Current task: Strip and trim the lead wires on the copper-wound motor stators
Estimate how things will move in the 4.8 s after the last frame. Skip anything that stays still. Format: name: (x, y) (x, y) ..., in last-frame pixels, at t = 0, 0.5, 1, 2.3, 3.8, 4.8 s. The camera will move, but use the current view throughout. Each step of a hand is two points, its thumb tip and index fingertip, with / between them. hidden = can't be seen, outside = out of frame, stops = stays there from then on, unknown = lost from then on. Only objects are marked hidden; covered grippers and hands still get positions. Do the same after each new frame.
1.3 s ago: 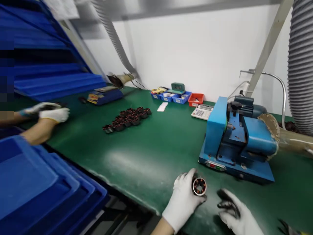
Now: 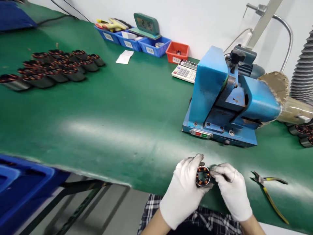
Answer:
copper-wound motor stator: (203, 176) (203, 177) (205, 177) (218, 181) (236, 210) (216, 181)
left hand: (207, 182)/(202, 157) (206, 187)/(203, 157) (207, 188)/(205, 160) (212, 181)/(215, 176) (210, 195)/(227, 179) (210, 191)/(214, 171)
right hand: (214, 174)/(210, 176) (222, 172)/(222, 162) (246, 173)/(245, 172) (222, 181)/(213, 178) (230, 187)/(230, 196) (267, 184)/(270, 168)

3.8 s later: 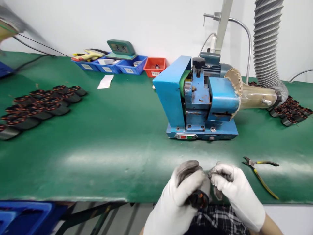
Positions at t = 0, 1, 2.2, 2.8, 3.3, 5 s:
copper-wound motor stator: (200, 195) (200, 178) (219, 191) (197, 169) (193, 170) hidden
yellow-handled wire cutters: (255, 167) (255, 167) (231, 187) (235, 161) outside (271, 149)
left hand: (194, 190)/(201, 172) (203, 188)/(203, 168) (216, 183)/(220, 183) (203, 168)/(201, 158) (195, 174)/(196, 159) unknown
right hand: (210, 179)/(210, 187) (255, 169)/(257, 153) (225, 200)/(226, 206) (229, 160)/(224, 163) outside/(307, 128) (249, 150)/(241, 147)

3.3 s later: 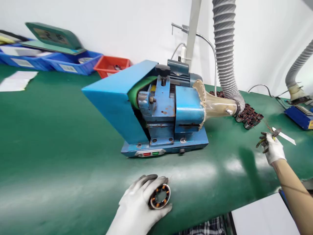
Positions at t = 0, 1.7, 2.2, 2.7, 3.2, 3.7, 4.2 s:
copper-wound motor stator: (160, 196) hidden (176, 228) (173, 233) outside outside (166, 226)
yellow-handled wire cutters: (272, 136) (232, 163) (227, 168) (224, 169) (209, 220) (212, 202) (218, 198)
right hand: (266, 131)/(261, 132) (212, 168)/(206, 164) (218, 158)/(214, 155) (224, 173)/(222, 168) outside (206, 218)/(199, 222) (204, 214)/(199, 212)

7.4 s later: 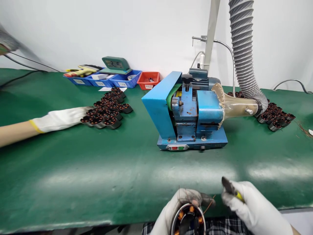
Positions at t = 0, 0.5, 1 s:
copper-wound motor stator: hidden (202, 195) (214, 193)
yellow-handled wire cutters: (234, 191) (260, 164) (260, 164)
right hand: (221, 194)/(225, 205) (227, 188)/(224, 170) (205, 205)/(217, 182)

